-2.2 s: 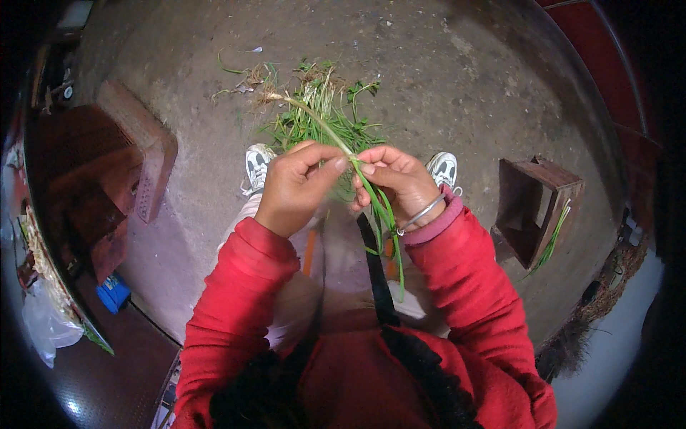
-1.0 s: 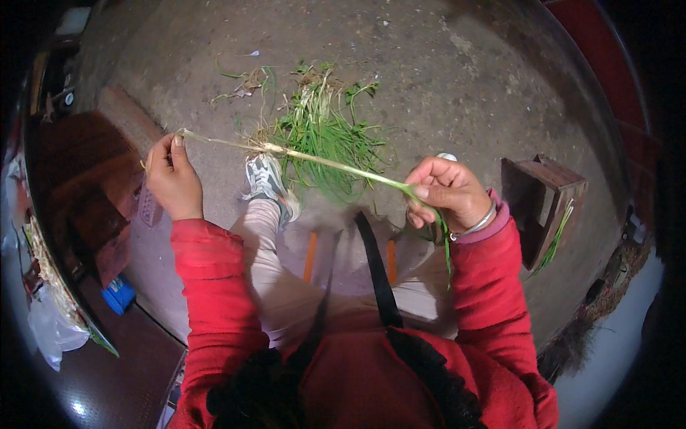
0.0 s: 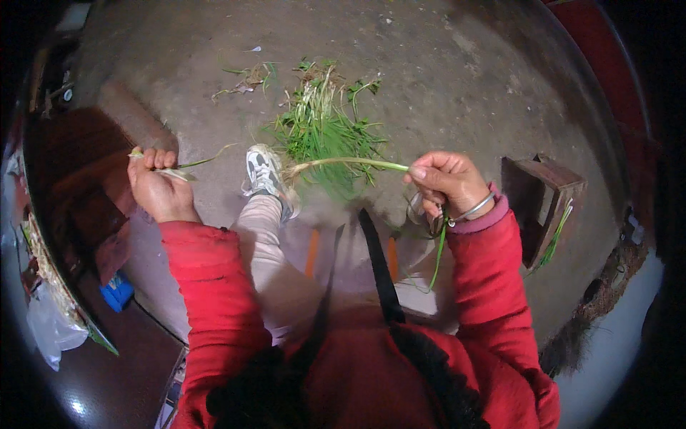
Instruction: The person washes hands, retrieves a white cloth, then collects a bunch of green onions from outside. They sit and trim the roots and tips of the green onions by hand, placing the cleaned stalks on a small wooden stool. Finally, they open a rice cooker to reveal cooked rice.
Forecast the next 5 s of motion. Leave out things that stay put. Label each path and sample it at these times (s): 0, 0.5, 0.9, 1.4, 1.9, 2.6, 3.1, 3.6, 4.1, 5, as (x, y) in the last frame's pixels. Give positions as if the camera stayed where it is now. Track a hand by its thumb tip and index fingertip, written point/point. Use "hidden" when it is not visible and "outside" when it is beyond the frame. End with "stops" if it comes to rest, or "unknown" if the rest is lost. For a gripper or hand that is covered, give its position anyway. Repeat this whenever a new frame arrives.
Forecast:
green onion stalk: (401, 167) (395, 177) (393, 185) (397, 182) (439, 151) (425, 152) (382, 161) (383, 160) (382, 164) (474, 113)
left hand: (140, 149)/(141, 146) (363, 183)/(366, 164) (370, 184)/(366, 183) (319, 125)/(328, 135) (271, 125)/(272, 115) (321, 156)/(323, 142) (331, 157)/(336, 151) (350, 167)/(356, 153) (342, 166)/(346, 159) (224, 108)/(220, 93)
right hand: (412, 171)/(404, 180) (402, 183)/(392, 182) (400, 192)/(391, 188) (410, 191)/(401, 183) (449, 166)/(443, 157) (435, 168)/(428, 156) (391, 169)/(387, 167) (397, 166)/(389, 171) (393, 172)/(386, 173) (473, 120)/(451, 118)

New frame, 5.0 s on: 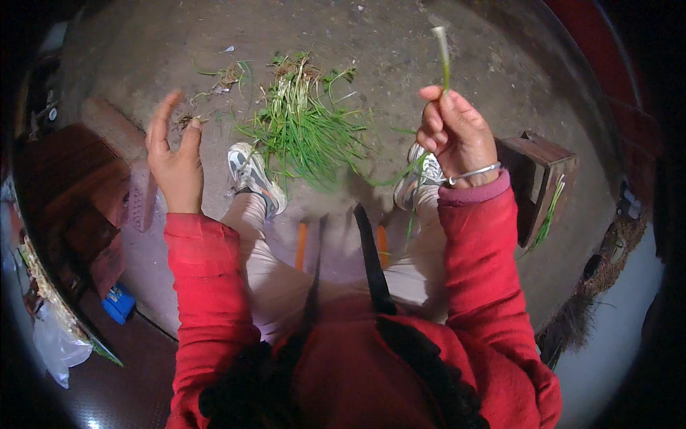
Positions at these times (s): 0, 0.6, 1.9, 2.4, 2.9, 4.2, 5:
green onion stalk: (445, 91) (449, 147) (485, 142) (474, 149) (586, 241) (545, 217) (545, 217)
left hand: (189, 114)/(186, 99) (388, 184)/(398, 171) (371, 182)/(376, 190) (302, 192)/(313, 199) (271, 138)/(281, 118) (249, 243)/(255, 223) (263, 282)/(266, 271)
right hand: (444, 98)/(421, 98) (477, 93)/(463, 92) (536, 109)/(527, 102) (543, 121)/(534, 114) (610, 236)/(609, 221) (444, 262)/(453, 243) (432, 253)/(449, 223)

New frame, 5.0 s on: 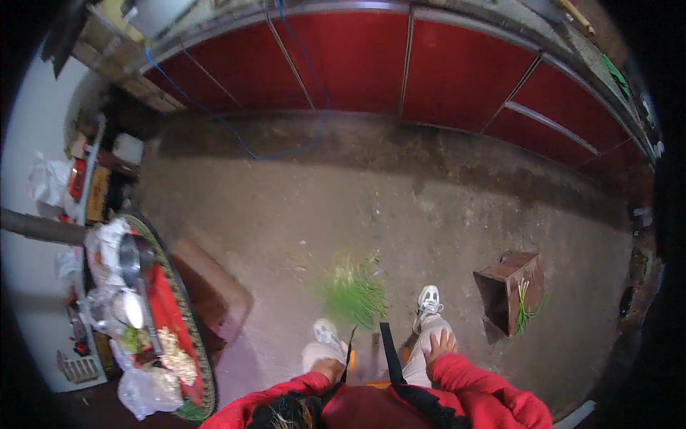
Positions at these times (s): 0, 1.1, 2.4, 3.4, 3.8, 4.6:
left hand: (333, 372)/(334, 368) (253, 184)/(262, 176) (152, 121)/(155, 124) (167, 126)/(169, 128) (167, 116)/(168, 119) (165, 120)/(167, 121)
right hand: (424, 352)/(434, 335) (364, 169)/(381, 182) outside unknown

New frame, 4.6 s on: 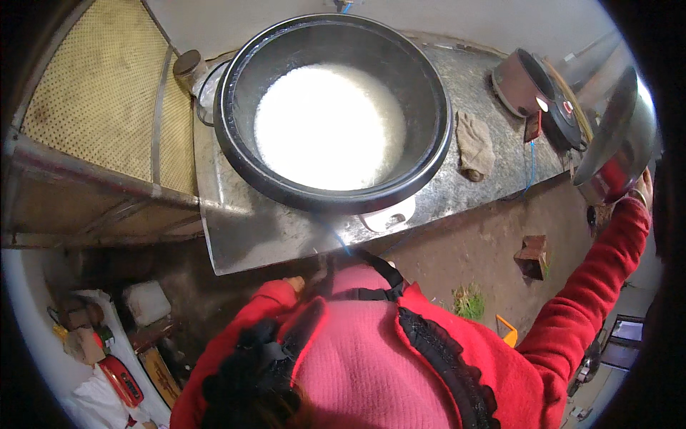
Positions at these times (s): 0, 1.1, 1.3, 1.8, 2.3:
domed steel rice cooker lid: (618, 142) (326, 77) (322, 82) (341, 76) (341, 76)
left hand: (304, 288)/(302, 286) (296, 305)/(293, 300) (295, 307)/(292, 301) (297, 293)/(295, 284) (346, 298)/(346, 286)
right hand: (638, 159)/(638, 155) (365, 16)/outside (358, 26)/(337, 3) (430, 92)/(419, 75) (469, 279)/(462, 269)

